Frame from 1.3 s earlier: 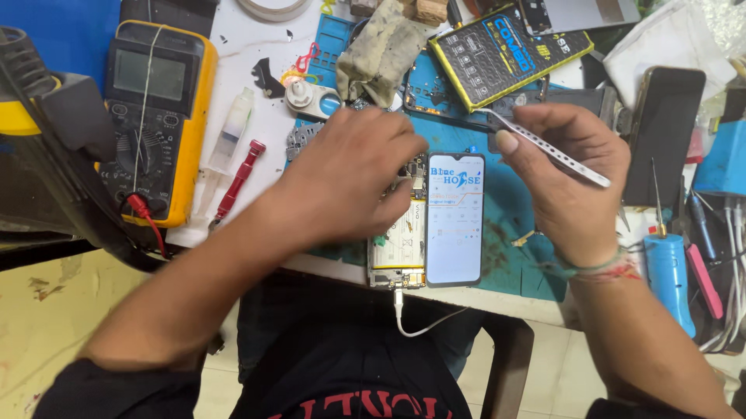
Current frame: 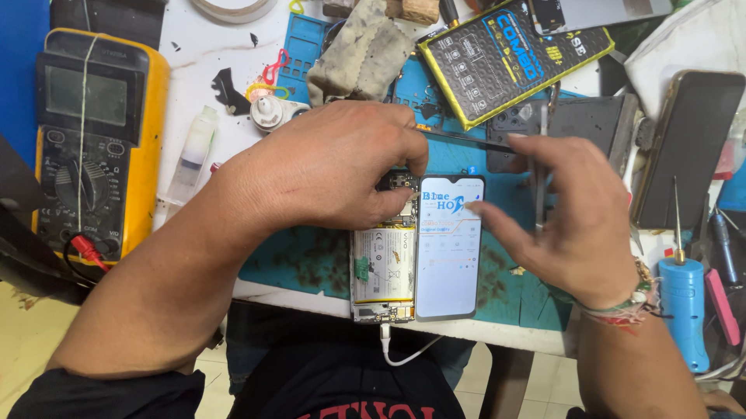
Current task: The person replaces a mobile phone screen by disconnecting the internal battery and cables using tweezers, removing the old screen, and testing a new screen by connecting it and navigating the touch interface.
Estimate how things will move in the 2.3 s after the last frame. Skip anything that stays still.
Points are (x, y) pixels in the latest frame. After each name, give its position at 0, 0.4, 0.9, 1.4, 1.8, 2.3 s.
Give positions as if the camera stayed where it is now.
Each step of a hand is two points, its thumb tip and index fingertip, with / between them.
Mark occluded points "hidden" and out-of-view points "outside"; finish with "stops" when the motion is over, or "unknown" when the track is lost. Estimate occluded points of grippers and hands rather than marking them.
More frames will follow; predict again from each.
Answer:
metal tweezers: (541, 172) (576, 194) (515, 224) (496, 214) (495, 209) (493, 209)
left hand: (401, 198)/(404, 177) (402, 196)/(406, 179) (400, 196)/(403, 176) (388, 188)/(405, 175) stops
right hand: (486, 195)/(522, 140) (552, 168)/(565, 138) (469, 220)/(466, 197) (466, 213)/(464, 195) (462, 208)/(463, 191) (457, 210)/(458, 193)

